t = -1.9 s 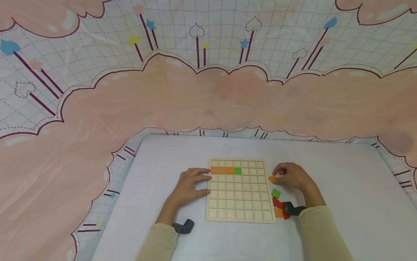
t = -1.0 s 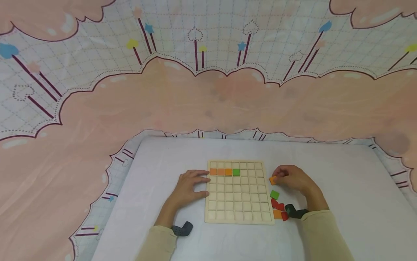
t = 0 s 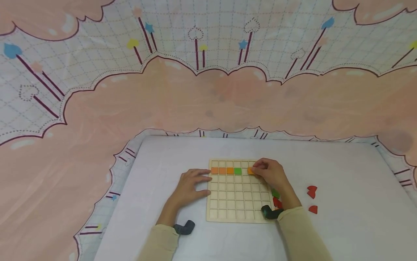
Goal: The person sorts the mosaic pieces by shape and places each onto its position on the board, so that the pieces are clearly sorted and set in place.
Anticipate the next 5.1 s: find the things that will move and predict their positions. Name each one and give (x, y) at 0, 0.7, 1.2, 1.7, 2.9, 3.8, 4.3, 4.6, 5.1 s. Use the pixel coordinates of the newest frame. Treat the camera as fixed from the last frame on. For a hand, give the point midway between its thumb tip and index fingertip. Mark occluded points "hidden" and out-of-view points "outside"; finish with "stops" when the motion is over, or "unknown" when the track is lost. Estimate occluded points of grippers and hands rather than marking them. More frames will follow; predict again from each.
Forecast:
right hand: (248, 168) (243, 168) (244, 169) (243, 169) (251, 169) (271, 187) (272, 193) (272, 194) (272, 190)

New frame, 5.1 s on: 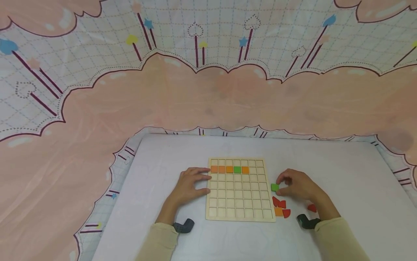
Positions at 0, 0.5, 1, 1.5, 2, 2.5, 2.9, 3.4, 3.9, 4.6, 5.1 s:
green square tile: (275, 188) (274, 181) (264, 173) (256, 170) stops
right hand: (271, 189) (271, 183) (261, 175) (253, 171) (251, 170) (250, 170) (251, 169) (251, 169) (251, 168) (257, 173) (266, 187)

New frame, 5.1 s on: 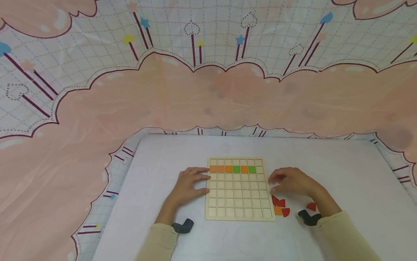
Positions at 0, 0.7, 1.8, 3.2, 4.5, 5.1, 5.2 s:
orange square tile: (278, 211) (279, 210) (276, 195) (277, 189) (262, 168) stops
red quarter-circle tile: (275, 200) (275, 200) (274, 188) (273, 180) stops
right hand: (265, 186) (272, 205) (271, 193) (274, 190) (258, 170) stops

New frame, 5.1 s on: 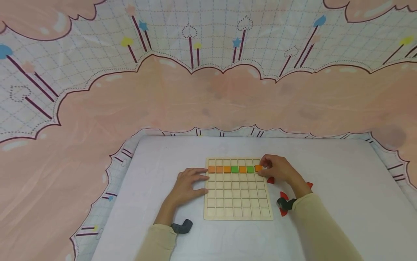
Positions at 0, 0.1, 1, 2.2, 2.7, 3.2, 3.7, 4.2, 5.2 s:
red quarter-circle tile: (270, 181) (270, 181) (270, 181) (270, 181) (270, 181) (271, 180) (267, 177) (241, 176) (213, 175)
right hand: (255, 169) (255, 169) (254, 169) (257, 169) (265, 178) (267, 181) (261, 176) (237, 175) (210, 172)

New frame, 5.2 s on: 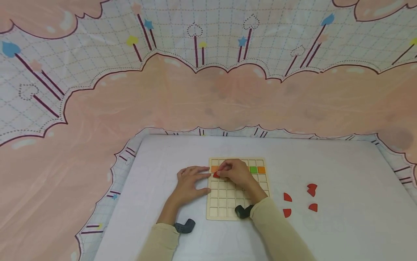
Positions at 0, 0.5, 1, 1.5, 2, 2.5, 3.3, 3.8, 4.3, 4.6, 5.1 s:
right hand: (213, 172) (213, 174) (212, 173) (212, 174) (212, 174) (212, 174) (214, 174) (234, 176) (260, 188) (273, 198) (279, 207)

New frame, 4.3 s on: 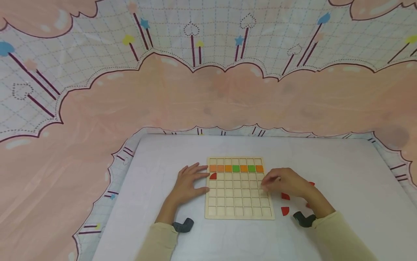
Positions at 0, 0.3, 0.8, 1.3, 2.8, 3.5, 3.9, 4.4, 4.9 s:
red quarter-circle tile: (285, 211) (285, 211) (284, 211) (281, 202) (258, 176) (232, 174) (223, 174) stops
right hand: (258, 187) (270, 197) (276, 206) (275, 201) (252, 175) (229, 173) (221, 172) stops

